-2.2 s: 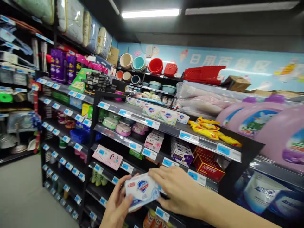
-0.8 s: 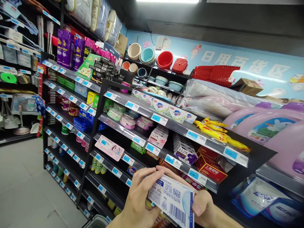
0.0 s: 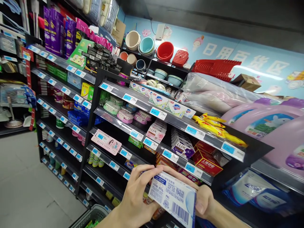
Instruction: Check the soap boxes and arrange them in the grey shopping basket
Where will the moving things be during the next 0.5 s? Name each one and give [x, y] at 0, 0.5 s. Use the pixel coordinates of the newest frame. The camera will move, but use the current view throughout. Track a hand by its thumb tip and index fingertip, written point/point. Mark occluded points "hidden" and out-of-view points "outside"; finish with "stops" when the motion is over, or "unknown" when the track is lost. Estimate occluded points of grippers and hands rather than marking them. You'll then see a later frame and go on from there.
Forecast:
white and blue Safeguard soap box: [173, 198] [144, 189]
left hand: [160, 191]/[159, 170] [158, 203]/[147, 164]
right hand: [204, 216]/[161, 167] [169, 180]/[152, 167]

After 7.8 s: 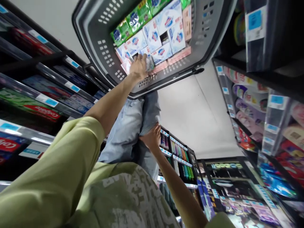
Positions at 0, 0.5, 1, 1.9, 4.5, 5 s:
white and blue Safeguard soap box: [149, 63] [150, 60] [132, 68] [129, 73] hidden hidden
white and pink Safeguard soap box: [126, 66] [126, 66] hidden hidden [188, 206] [188, 222]
left hand: [148, 73]/[146, 57] [153, 74]/[146, 55] [138, 71]/[136, 57] [124, 79]/[126, 64] unknown

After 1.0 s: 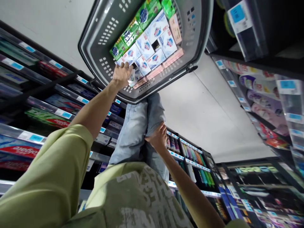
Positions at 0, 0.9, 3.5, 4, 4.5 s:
white and pink Safeguard soap box: hidden hidden [192, 207] [191, 223] outside
left hand: [136, 79]/[134, 67] [125, 88]/[126, 74] unknown

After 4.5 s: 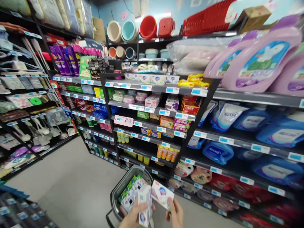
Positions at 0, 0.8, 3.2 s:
white and blue Safeguard soap box: [145, 205] [144, 208] [152, 217]
left hand: [144, 204]/[150, 197] [143, 209]/[156, 194] outside/[163, 207]
right hand: [168, 196]/[163, 197] [176, 196]/[172, 203] unknown

